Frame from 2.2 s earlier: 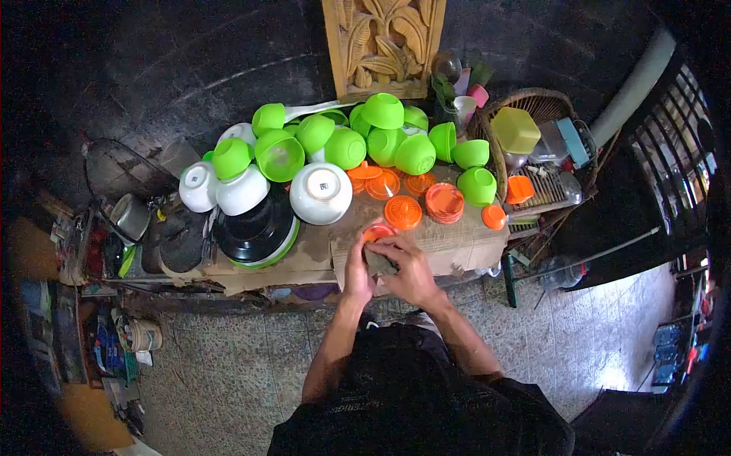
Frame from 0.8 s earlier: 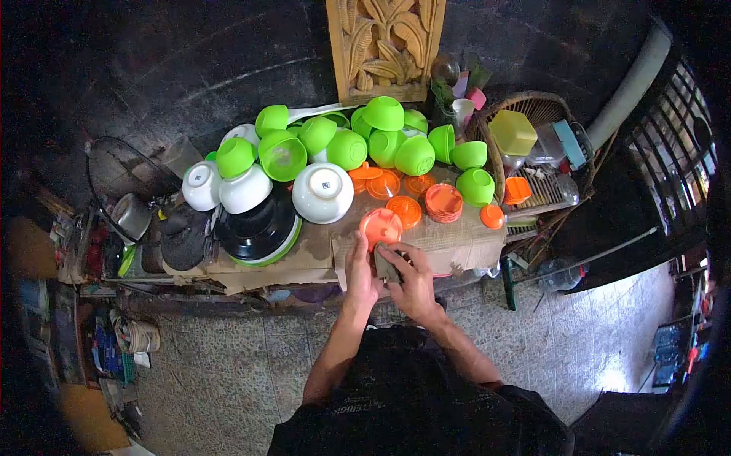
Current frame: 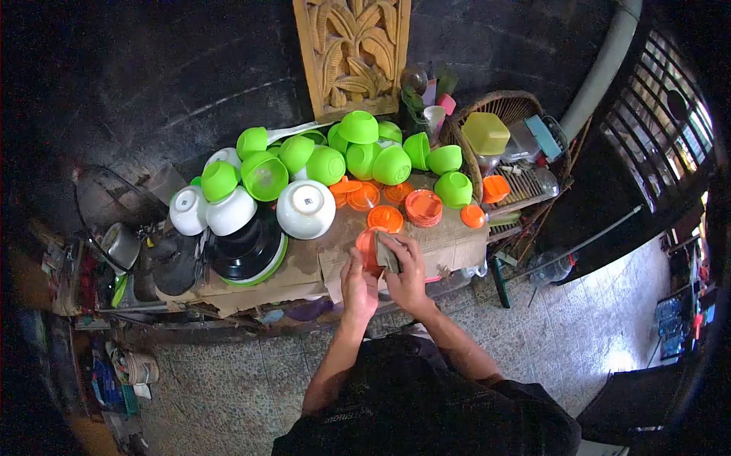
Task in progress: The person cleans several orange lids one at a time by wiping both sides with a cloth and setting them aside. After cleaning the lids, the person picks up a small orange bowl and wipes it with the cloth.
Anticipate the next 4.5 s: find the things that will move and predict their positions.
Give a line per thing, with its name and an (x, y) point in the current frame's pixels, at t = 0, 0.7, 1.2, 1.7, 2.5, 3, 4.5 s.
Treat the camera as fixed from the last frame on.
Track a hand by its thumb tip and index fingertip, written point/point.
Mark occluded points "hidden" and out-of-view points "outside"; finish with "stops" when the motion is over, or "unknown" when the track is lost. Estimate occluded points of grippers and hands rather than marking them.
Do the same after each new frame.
grey-brown cloth: (386, 254) (367, 283) (411, 270) (414, 262) (425, 255) stops
pale orange lid: (370, 247) (353, 254) (382, 260) (400, 225) (399, 206) (405, 205) (405, 205)
left hand: (351, 249)/(367, 235) (330, 258)/(347, 247) (361, 256)/(360, 248) (394, 237)/(389, 227) (389, 213)/(384, 206) (408, 185)/(394, 193) (402, 197)/(396, 197)
right hand: (391, 269)/(381, 238) (370, 293)/(364, 265) (391, 268)/(397, 258) (409, 242)/(406, 245) (420, 242)/(417, 244) (422, 242)/(419, 242) (420, 241)/(418, 237)

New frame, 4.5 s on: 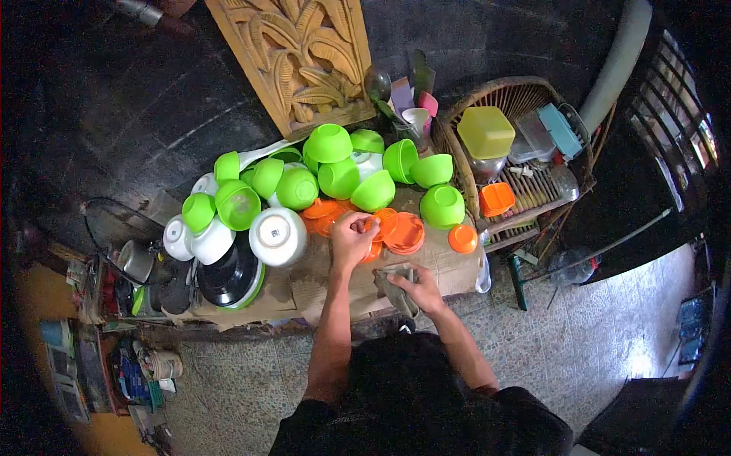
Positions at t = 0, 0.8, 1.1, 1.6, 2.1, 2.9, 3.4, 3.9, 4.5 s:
grey-brown cloth: (395, 291) (395, 287) (397, 290) (400, 291) (399, 290) (384, 292) (398, 275) (378, 273) (355, 297)
translucent orange lid: (384, 223) (377, 205) (380, 210) (389, 209) (379, 221) (367, 220) (320, 261) (354, 280) (336, 267)
left hand: (376, 221)/(370, 221) (373, 214)/(370, 209) (369, 212)/(367, 210) (381, 212)/(380, 210) (368, 220)/(368, 219) (355, 221)/(352, 218) (303, 269)/(301, 255) (336, 284)/(342, 270) (313, 282)/(328, 262)
right hand: (390, 277)/(391, 270) (390, 277)/(391, 269) (391, 277)/(392, 271) (392, 280)/(392, 273) (389, 276)/(390, 268) (377, 287)/(379, 276) (404, 259)/(388, 258) (372, 277)/(371, 263) (368, 308)/(346, 285)

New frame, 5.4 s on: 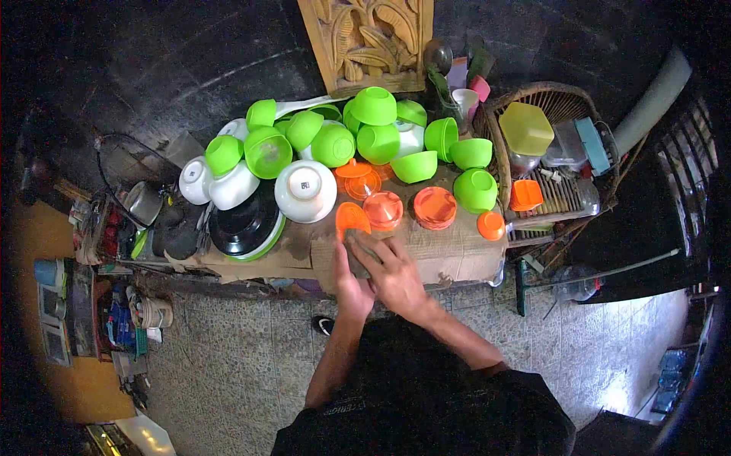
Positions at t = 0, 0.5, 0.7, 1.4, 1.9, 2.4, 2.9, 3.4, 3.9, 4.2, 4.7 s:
grey-brown cloth: (361, 253) (384, 247) (392, 233) (356, 257) (373, 239) (376, 239) (377, 241) (373, 253) (385, 244) (374, 243) (370, 267)
left hand: (335, 244)/(351, 228) (334, 245)/(347, 227) (342, 245)/(354, 228) (325, 240)/(346, 224) (344, 239)/(355, 221) (339, 239)/(354, 224) (334, 238)/(350, 222) (348, 243)/(357, 227) (378, 260)/(378, 236) (372, 260)/(372, 241) (331, 251)/(344, 232)
right hand: (372, 275)/(356, 242) (388, 261)/(376, 231) (394, 248)/(385, 215) (366, 273)/(348, 247) (382, 252)/(368, 223) (383, 253)/(370, 219) (386, 258)/(369, 227) (372, 268)/(367, 236) (386, 254)/(379, 225) (385, 262)/(371, 228) (372, 277)/(359, 254)

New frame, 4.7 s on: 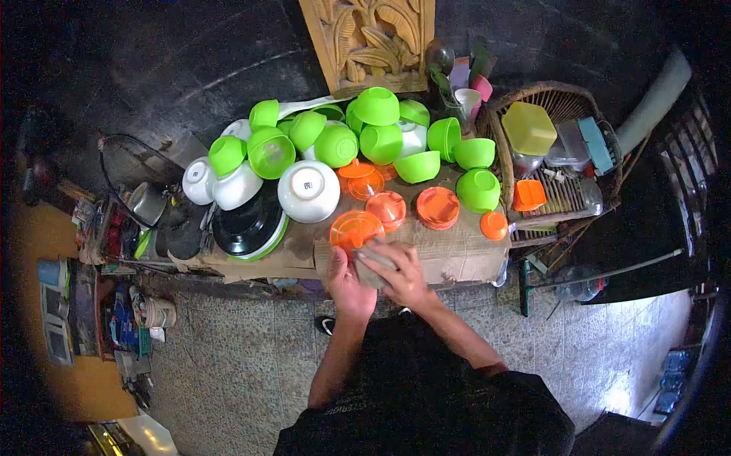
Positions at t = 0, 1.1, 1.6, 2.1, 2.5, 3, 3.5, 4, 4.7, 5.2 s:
grey-brown cloth: (372, 267) (361, 264) (391, 245) (369, 261) (376, 253) (374, 247) (384, 242) (369, 258) (359, 265) (390, 238)
left hand: (333, 251)/(347, 232) (330, 247)/(347, 231) (344, 249)/(354, 232) (342, 235)/(368, 222) (329, 238)/(347, 221) (350, 241)/(369, 228) (338, 233)/(358, 220) (332, 233)/(347, 219) (330, 237)/(345, 224) (331, 244)/(348, 227)
right hand: (375, 277)/(361, 254) (370, 280)/(353, 254) (380, 259)/(379, 226) (379, 279)/(359, 250) (384, 270)/(366, 242) (376, 261)/(368, 231) (387, 259)/(374, 227) (378, 274)/(358, 246) (364, 277)/(349, 253) (386, 242)/(384, 218)

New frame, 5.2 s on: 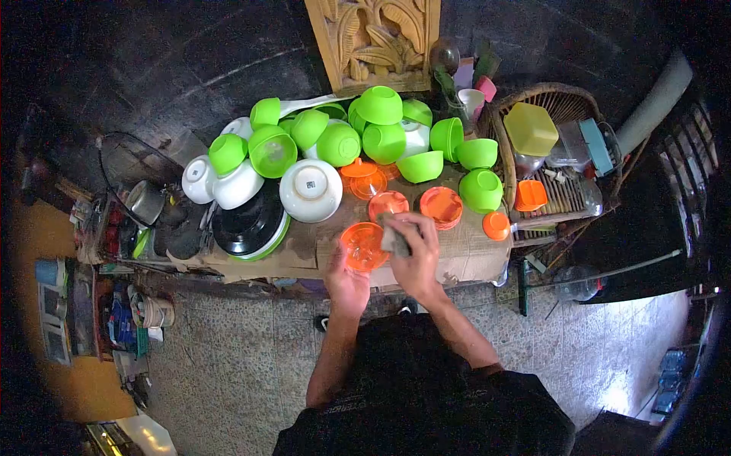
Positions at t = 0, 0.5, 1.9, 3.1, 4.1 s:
grey-brown cloth: (395, 238) (393, 251) (383, 245) (379, 233) (396, 236)
translucent orange lid: (364, 246) (359, 242) (366, 223) (367, 241) (366, 232)
left hand: (335, 244)/(352, 227) (331, 240)/(346, 228) (364, 236)/(371, 229) (353, 238)/(370, 223) (345, 237)/(357, 223)
right hand: (391, 242)/(390, 218) (377, 256)/(380, 232) (389, 256)/(379, 223) (386, 251)/(378, 215) (400, 255)/(389, 221)

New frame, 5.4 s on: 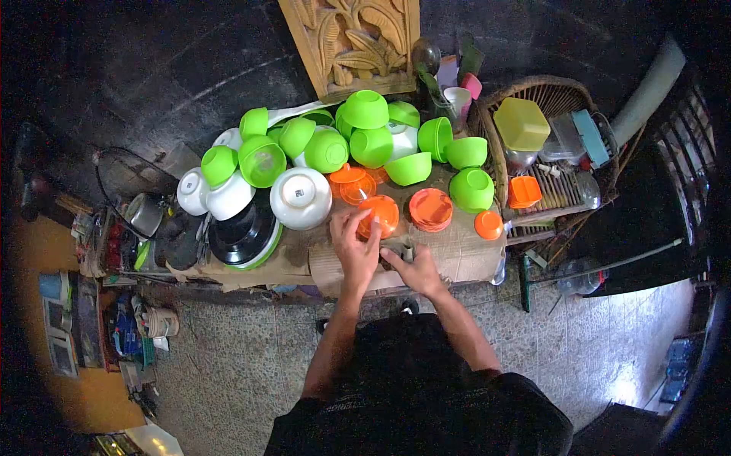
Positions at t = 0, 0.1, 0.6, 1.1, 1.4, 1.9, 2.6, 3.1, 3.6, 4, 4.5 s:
grey-brown cloth: (396, 252) (397, 250) (396, 255) (396, 256) (396, 257) (411, 246) (404, 248) (368, 249) (343, 268) (363, 260) (355, 251)
bright orange lid: (347, 174) (347, 174) (347, 174) (353, 174) (355, 175) (365, 211) (350, 254) (351, 257) (340, 240) (336, 243) hidden
left hand: (376, 221)/(369, 212) (375, 214)/(368, 205) (377, 212)/(371, 202) (353, 188)/(349, 174) (348, 181)/(349, 169) (347, 219)/(349, 213) (339, 256)/(335, 237) (341, 257)/(347, 240) (308, 245)/(332, 220) (306, 249)/(325, 232) (353, 258)/(359, 251)
right hand: (383, 252)/(387, 247) (386, 253)/(390, 248) (388, 257)/(388, 250) (389, 255)/(391, 249) (389, 257)/(392, 249) (417, 233)/(409, 237) (396, 247)/(394, 248) (370, 268)/(366, 238) (353, 291)/(334, 266) (373, 276)/(351, 253) (367, 266)/(354, 236)

